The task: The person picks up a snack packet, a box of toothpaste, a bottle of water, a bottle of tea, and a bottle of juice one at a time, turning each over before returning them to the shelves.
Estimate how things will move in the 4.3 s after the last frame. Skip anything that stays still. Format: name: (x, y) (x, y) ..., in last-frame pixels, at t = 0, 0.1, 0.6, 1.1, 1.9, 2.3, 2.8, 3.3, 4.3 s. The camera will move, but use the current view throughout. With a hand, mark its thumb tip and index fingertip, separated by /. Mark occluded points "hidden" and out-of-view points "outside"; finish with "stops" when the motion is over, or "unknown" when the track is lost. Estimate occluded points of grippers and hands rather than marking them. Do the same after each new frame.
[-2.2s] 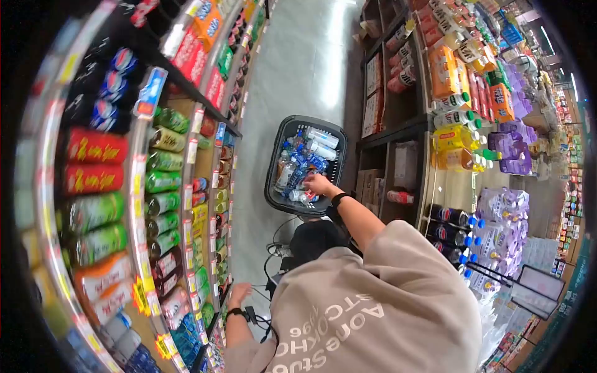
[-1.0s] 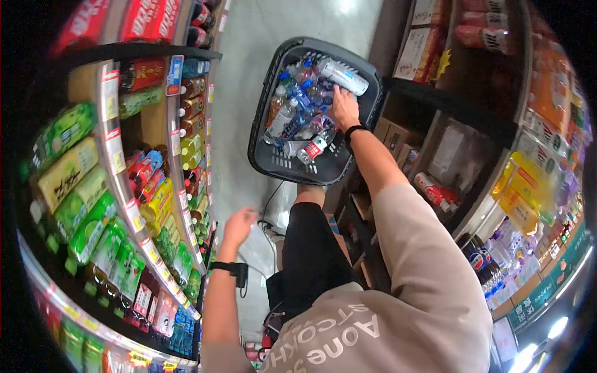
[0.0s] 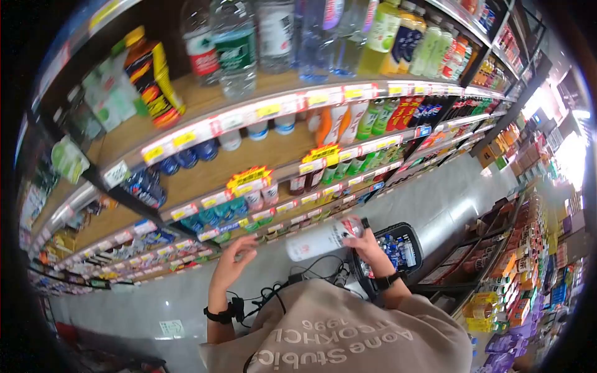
white-labelled drink bottle with black cap: (323, 240) (298, 245) (273, 267) (281, 266) (293, 269) (289, 267) (284, 263) (280, 258) (237, 284)
left hand: (256, 255)/(254, 238) (251, 268)/(241, 237) (253, 285)/(244, 254) (258, 283)/(250, 255) (267, 285)/(261, 256) (266, 284)/(259, 255) (264, 283)/(255, 253) (253, 272)/(250, 242) (229, 306)/(228, 273)
right hand: (343, 242)/(344, 218) (321, 247)/(320, 217) (300, 275)/(297, 241) (308, 273)/(305, 241) (324, 282)/(314, 245) (319, 275)/(312, 241) (314, 269)/(307, 236) (317, 266)/(302, 258) (254, 294)/(248, 252)

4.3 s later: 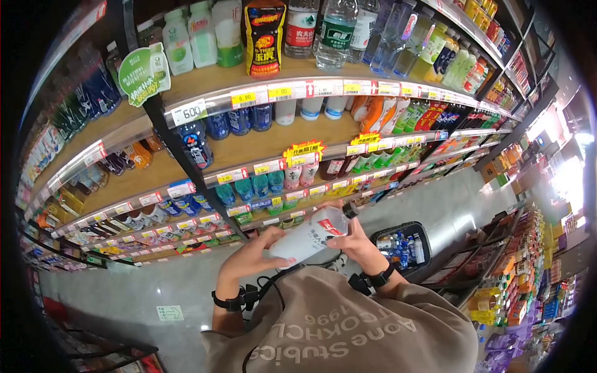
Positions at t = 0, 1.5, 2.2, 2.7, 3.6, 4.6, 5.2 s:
white-labelled drink bottle with black cap: (311, 236) (344, 178) (319, 190) (284, 230) (297, 201) (311, 177) (297, 178)
left hand: (288, 266)/(286, 234) (335, 223)/(329, 195) (347, 211)/(298, 194) (318, 246)/(259, 234) (314, 229)/(278, 198) (298, 211)/(278, 200) (269, 214)/(258, 200)
right hand: (329, 244)/(321, 206) (363, 164)/(332, 152) (339, 178)/(292, 182) (301, 214)/(262, 217) (317, 175)/(288, 166) (330, 122)/(334, 137) (337, 141)/(301, 141)

